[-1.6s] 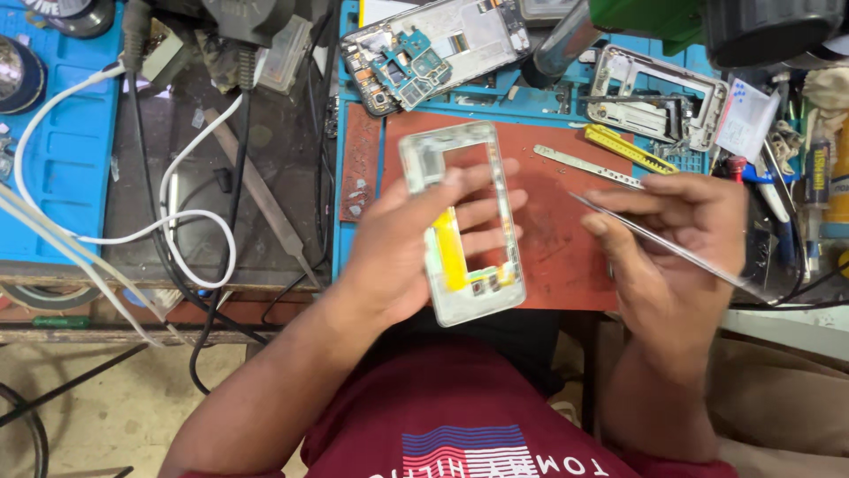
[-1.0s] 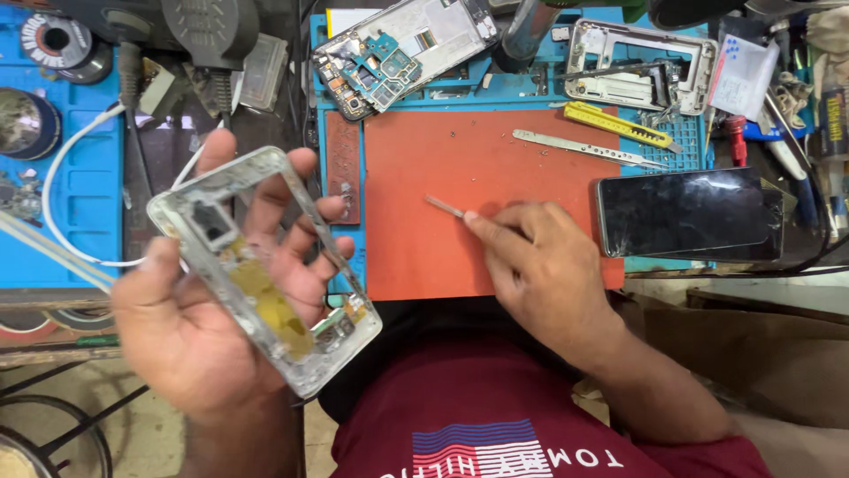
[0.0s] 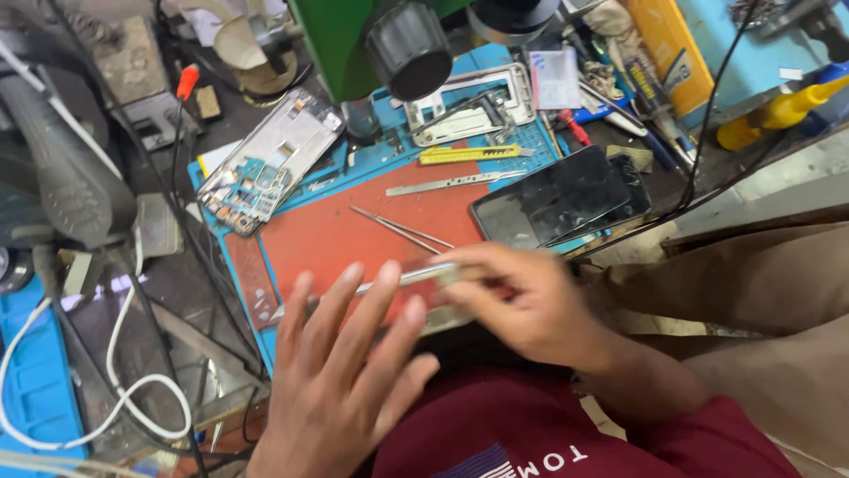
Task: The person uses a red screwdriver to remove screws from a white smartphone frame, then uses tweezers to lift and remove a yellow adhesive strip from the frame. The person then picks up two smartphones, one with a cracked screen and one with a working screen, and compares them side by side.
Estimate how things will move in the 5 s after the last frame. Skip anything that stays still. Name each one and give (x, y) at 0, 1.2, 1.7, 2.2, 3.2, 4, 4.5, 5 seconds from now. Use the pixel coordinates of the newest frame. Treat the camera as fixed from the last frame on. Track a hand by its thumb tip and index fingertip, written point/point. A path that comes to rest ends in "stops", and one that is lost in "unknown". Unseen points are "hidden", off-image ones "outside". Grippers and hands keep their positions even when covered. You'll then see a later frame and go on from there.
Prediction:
white smartphone frame with yellow strip: (405, 292) (250, 421) outside hidden hidden hidden hidden outside
long metal tweezers: (405, 231) (405, 231) (405, 231) (405, 231) (405, 231) (536, 151) (559, 174) (559, 174)
dark-screened phone with teal edge: (550, 200) (550, 200) (550, 200) (550, 200) (569, 205) (311, 287) (319, 279) (325, 269)
cracked phone with iridescent blue back: (626, 197) (626, 197) (626, 197) (626, 197) (610, 215) (385, 374) (387, 366) (380, 365)
left hand: (425, 358)/(408, 306) outside/(132, 437) outside outside (481, 410)/(449, 333) (297, 295)/(285, 242) (307, 283)/(289, 231) (311, 282)/(283, 225)
right hand: (464, 290)/(446, 262) (485, 288)/(480, 279) (522, 292)/(498, 279) (521, 343)/(518, 323) (588, 255)/(562, 163) (546, 186)/(553, 179) (755, 296)/(806, 231) (774, 325)/(731, 239)

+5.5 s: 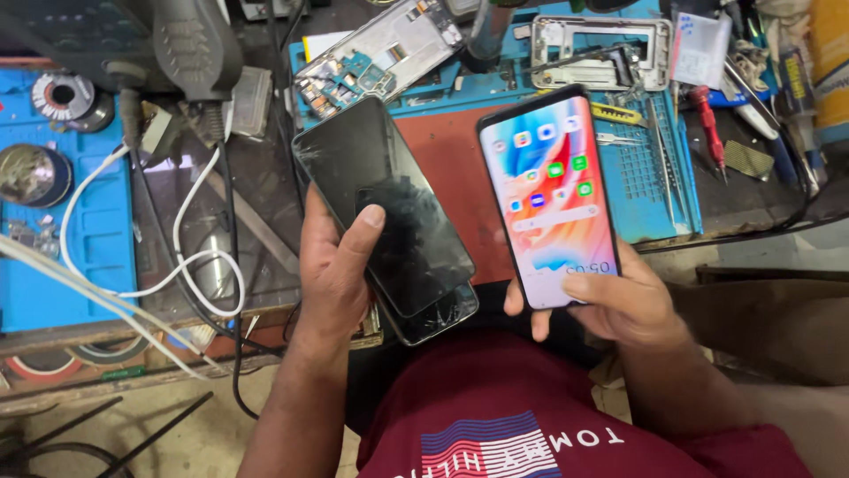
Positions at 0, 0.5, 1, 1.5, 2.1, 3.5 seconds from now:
dark-screened phone with teal edge: (382, 204) (366, 214) (363, 215) (359, 217) (360, 219) (368, 222)
cracked phone with iridescent blue back: (432, 311) (429, 320) (429, 323) stops
phone with colorful home screen: (549, 198) (572, 248) (541, 203) (534, 195) (531, 189) (546, 193)
left hand: (375, 212)/(357, 154) (357, 218)/(344, 157) (353, 221)/(340, 157) (351, 226)/(337, 159) (353, 224)/(338, 157) (361, 227)/(345, 162)
right hand: (577, 277)/(530, 218) (595, 210)/(578, 205) (624, 144)/(531, 135) (601, 155)/(514, 148) (591, 174)/(502, 150) (608, 266)/(529, 277)

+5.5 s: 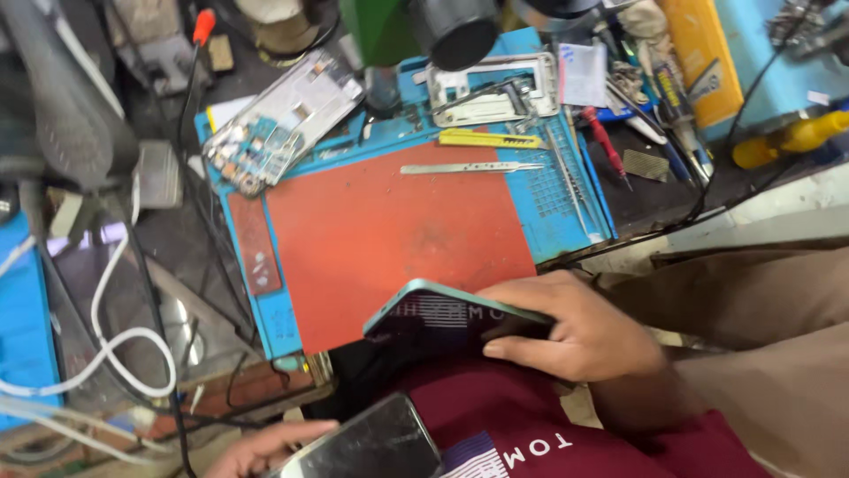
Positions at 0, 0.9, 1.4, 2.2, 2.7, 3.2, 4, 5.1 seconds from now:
dark-screened phone with teal edge: (458, 325) (485, 266) (432, 260) (428, 236) (425, 226) (409, 224) (377, 237) (392, 232)
cracked phone with iridescent blue back: (365, 447) (274, 317) (266, 320) (272, 289) (274, 289) (285, 281) (284, 293) (290, 262)
left hand: (279, 476)/(326, 427) (237, 333)/(303, 272) (167, 327)/(283, 272) (181, 291)/(274, 236) (186, 289)/(281, 240) (197, 279)/(294, 235) (260, 286)/(286, 244) (280, 245)/(258, 207)
right hand: (495, 349)/(474, 311) (515, 199)/(460, 204) (476, 237)/(403, 215) (479, 207)/(397, 197) (471, 199)/(400, 191) (419, 262)/(401, 175) (396, 238)/(389, 203) (406, 329)/(376, 286)

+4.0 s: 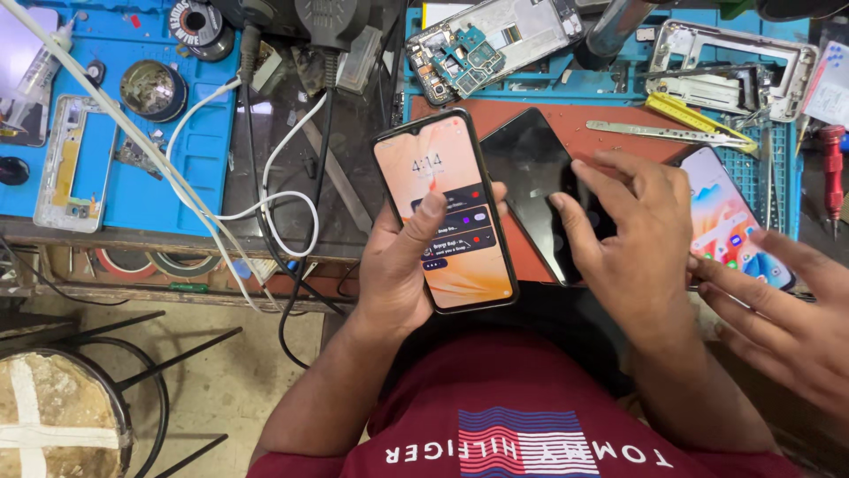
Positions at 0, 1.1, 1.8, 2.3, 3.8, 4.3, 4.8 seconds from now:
dark-screened phone with teal edge: (544, 193) (559, 207) stops
cracked phone with iridescent blue back: (443, 212) (465, 184) (468, 186) (471, 186) (491, 201) (483, 222) (494, 198)
black phone case with ring: hidden hidden hidden hidden (491, 201) (502, 192) (575, 131)
left hand: (432, 196)/(457, 166) (469, 164)/(453, 120) (479, 160)/(467, 119) (491, 170)/(471, 138) (450, 192)/(437, 151) (408, 172)/(517, 129) (437, 155)/(530, 144)
right hand: (562, 201)/(579, 161) (532, 294)/(518, 240) (544, 296)/(524, 244) (537, 282)/(519, 240) (587, 258)/(591, 187) (575, 281)/(572, 250) (649, 178)/(672, 147)

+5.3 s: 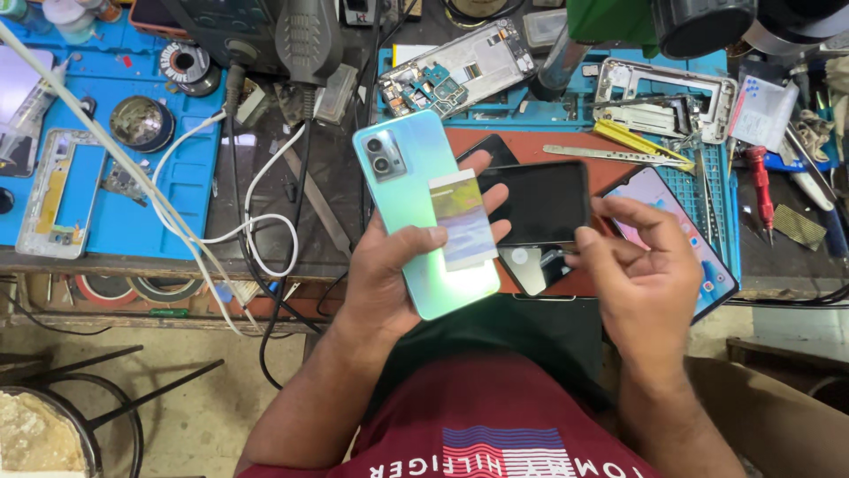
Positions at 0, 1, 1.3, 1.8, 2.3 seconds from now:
cracked phone with iridescent blue back: (426, 215) (391, 241) (395, 241) (382, 227) (508, 190)
black phone case with ring: (517, 203) (504, 196) (498, 200) (518, 198) (665, 219)
small printed paper card: (462, 220) (493, 210) (493, 208) (524, 208) (665, 241)
left hand: (439, 238)/(448, 151) (314, 221)/(419, 193) (318, 217)/(424, 195) (339, 217)/(415, 177) (536, 237)/(541, 164)
right hand: (588, 235)/(612, 203) (527, 230)/(512, 209) (504, 246)/(495, 158) (523, 245)/(537, 163) (629, 261)/(705, 211)

